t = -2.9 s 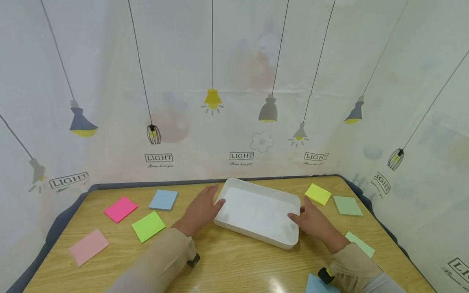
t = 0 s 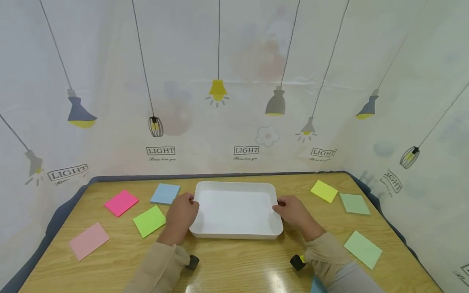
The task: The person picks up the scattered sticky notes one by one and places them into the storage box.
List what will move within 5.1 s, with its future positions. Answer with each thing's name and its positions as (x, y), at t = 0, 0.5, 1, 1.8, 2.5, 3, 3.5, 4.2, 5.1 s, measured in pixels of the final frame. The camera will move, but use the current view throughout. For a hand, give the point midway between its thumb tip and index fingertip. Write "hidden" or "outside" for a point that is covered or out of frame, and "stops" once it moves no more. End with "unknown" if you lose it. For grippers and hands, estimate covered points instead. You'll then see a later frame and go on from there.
blue sticky note pad: (318, 286) (318, 286) (318, 286) (318, 286) (318, 286) (318, 286) (318, 286) outside (323, 292)
right hand: (272, 203) (267, 200) (265, 198) (265, 196) (286, 198) (302, 229) (313, 261) (314, 280) (314, 282)

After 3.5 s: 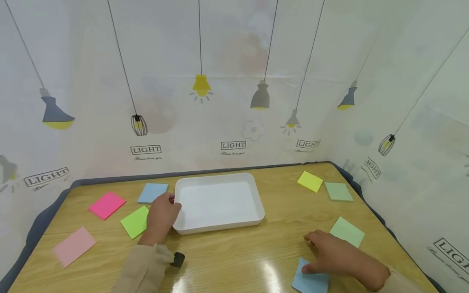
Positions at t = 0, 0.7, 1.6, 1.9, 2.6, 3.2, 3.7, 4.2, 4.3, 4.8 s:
blue sticky note pad: (311, 278) (309, 277) (307, 276) (307, 276) (296, 259) (251, 213) (220, 187) (200, 185) (197, 186) (192, 192)
right hand: (300, 249) (302, 267) (302, 269) (302, 266) (297, 242) (255, 201) (228, 180) (208, 177) (206, 178) (201, 186)

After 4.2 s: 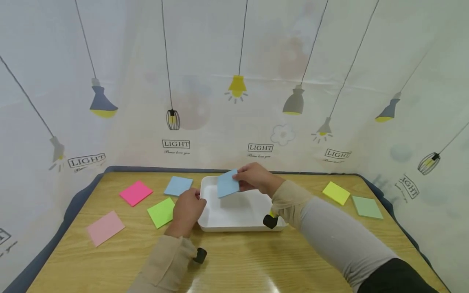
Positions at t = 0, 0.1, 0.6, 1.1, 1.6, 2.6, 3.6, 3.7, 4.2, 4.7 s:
blue sticky note pad: (229, 184) (226, 185) (218, 190) (214, 195) stops
right hand: (234, 177) (232, 178) (226, 185) (224, 192) (225, 194) (225, 189) (288, 185) (297, 187) (337, 201) (362, 227)

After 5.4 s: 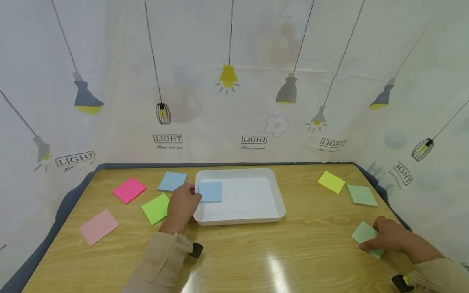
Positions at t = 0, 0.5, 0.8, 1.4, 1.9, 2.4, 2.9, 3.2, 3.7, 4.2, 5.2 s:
pale green sticky note pad: (368, 239) (369, 239) (369, 237) (368, 240) (358, 234) (329, 220) (294, 202) (279, 192) (249, 175) (232, 173) (210, 184)
right hand: (363, 234) (364, 234) (363, 231) (364, 230) (358, 221) (329, 209) (297, 192) (281, 182) (256, 169) (239, 168) (219, 179)

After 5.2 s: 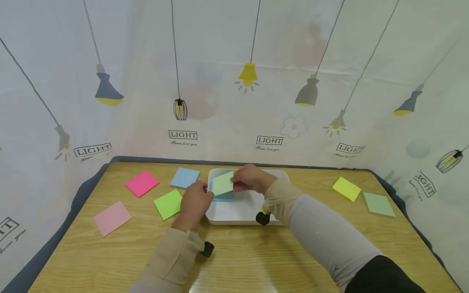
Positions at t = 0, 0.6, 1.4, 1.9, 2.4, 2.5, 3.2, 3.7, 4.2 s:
right hand: (232, 178) (232, 186) (233, 187) (248, 181) (281, 175) (289, 175) (340, 174) (364, 182) (374, 193)

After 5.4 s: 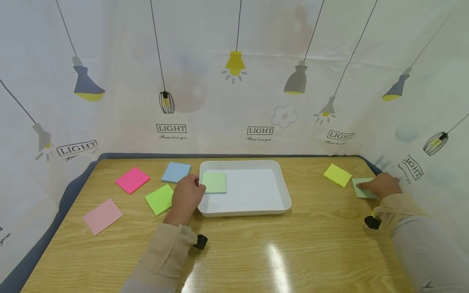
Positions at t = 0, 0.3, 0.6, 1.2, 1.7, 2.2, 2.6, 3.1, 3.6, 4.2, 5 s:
pale green sticky note pad: (366, 188) (367, 188) (366, 188) (357, 183) (329, 173) (302, 170) (279, 168) (251, 169) (231, 171) (219, 175) (211, 180)
right hand: (363, 183) (369, 184) (369, 183) (356, 174) (329, 164) (304, 160) (283, 159) (257, 160) (239, 163) (228, 167) (224, 175)

